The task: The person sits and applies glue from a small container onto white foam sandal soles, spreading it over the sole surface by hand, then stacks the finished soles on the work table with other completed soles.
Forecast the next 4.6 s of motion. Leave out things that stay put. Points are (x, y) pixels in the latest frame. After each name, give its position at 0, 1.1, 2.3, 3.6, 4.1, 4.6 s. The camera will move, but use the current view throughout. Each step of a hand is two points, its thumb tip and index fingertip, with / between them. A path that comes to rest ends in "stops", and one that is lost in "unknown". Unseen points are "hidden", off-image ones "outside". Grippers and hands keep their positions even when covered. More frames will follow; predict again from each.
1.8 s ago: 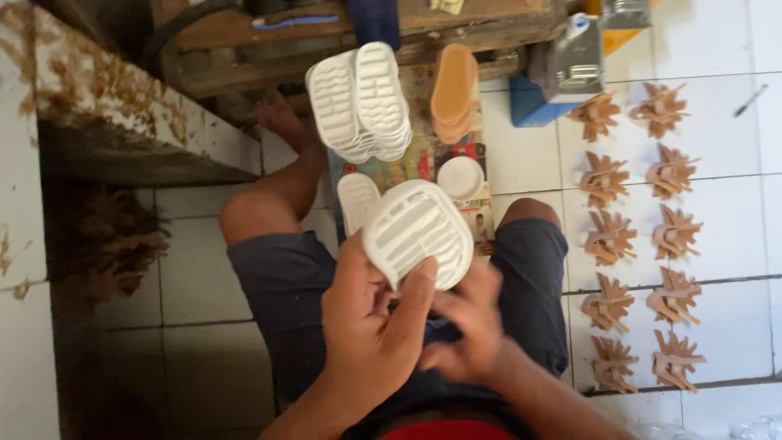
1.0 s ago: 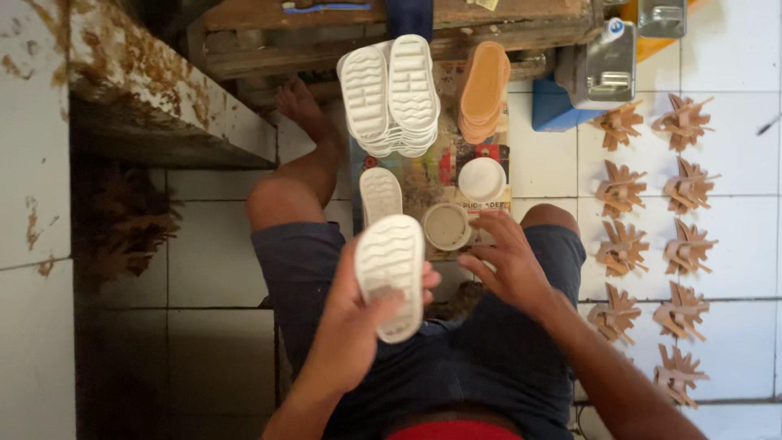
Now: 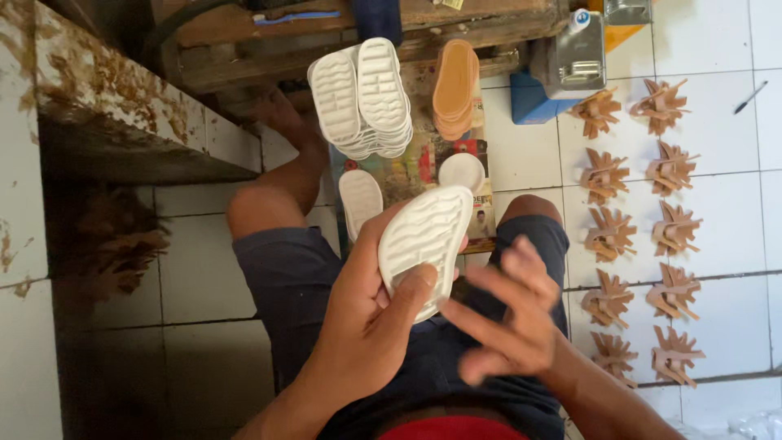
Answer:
white foam sandal sole: (424, 251) (450, 260) (431, 280) (344, 57) stops
white foam sandal sole: (362, 205) (362, 205) (362, 205) (362, 205) (368, 210) (372, 257)
left hand: (436, 276)/(433, 214) (403, 252)/(435, 202) (390, 285)/(415, 241) (288, 30)/(279, 28) (373, 211)/(347, 169) (368, 238)/(375, 215)
right hand: (466, 378)/(454, 293) (416, 332)/(447, 234) (411, 347)/(422, 258) (414, 50)/(435, 24) (421, 248)/(421, 207) (441, 257)/(449, 243)

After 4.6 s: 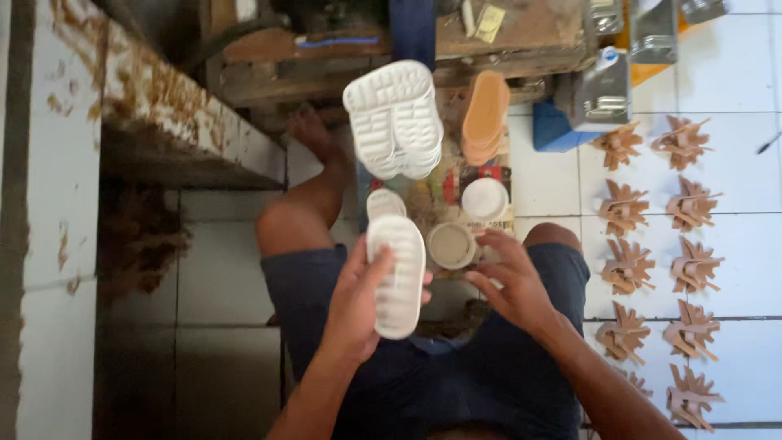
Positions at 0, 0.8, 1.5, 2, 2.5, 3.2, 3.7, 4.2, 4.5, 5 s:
white foam sandal sole: (396, 276) (445, 266) (384, 272) (444, 313) (499, 299) (434, 281) (467, 291) (461, 288) (432, 270) (448, 309)
left hand: (392, 257)/(398, 234) (454, 294)/(439, 234) (383, 279)/(377, 243) (444, 334)/(450, 283) (470, 313)/(462, 255) (447, 287)/(414, 228) (424, 264)/(459, 222) (432, 259)/(459, 219) (400, 261)/(427, 210) (410, 294)/(437, 257)
right hand: (460, 280)/(468, 266) (445, 366)/(456, 295) (450, 273)/(450, 246) (495, 409)/(474, 309) (499, 384)/(497, 289) (489, 377)/(477, 302) (443, 367)/(458, 281) (438, 342)/(465, 251) (420, 380)/(431, 300) (437, 370)/(447, 286)

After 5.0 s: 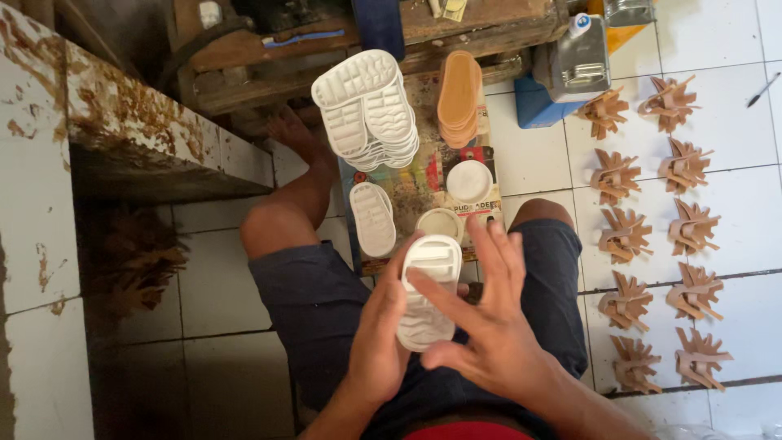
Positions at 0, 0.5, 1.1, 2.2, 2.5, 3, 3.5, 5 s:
white foam sandal sole: (429, 292) (381, 178) (370, 120) stops
white foam sandal sole: (373, 219) (373, 219) (372, 215) (451, 301) (447, 265) (382, 228) (370, 274) (407, 241)
left hand: (396, 282)/(422, 243) (345, 178)/(334, 151) (375, 214)/(353, 181) (444, 313)/(444, 270) (443, 284)/(435, 242) (373, 239)/(353, 203) (374, 279)/(374, 235) (419, 257)/(400, 197)
right hand: (428, 354)/(432, 271) (454, 191)/(455, 153) (441, 251)/(437, 215) (486, 373)/(467, 272) (496, 372)/(479, 284) (446, 287)/(436, 259) (454, 272)/(459, 250) (456, 370)/(452, 296)

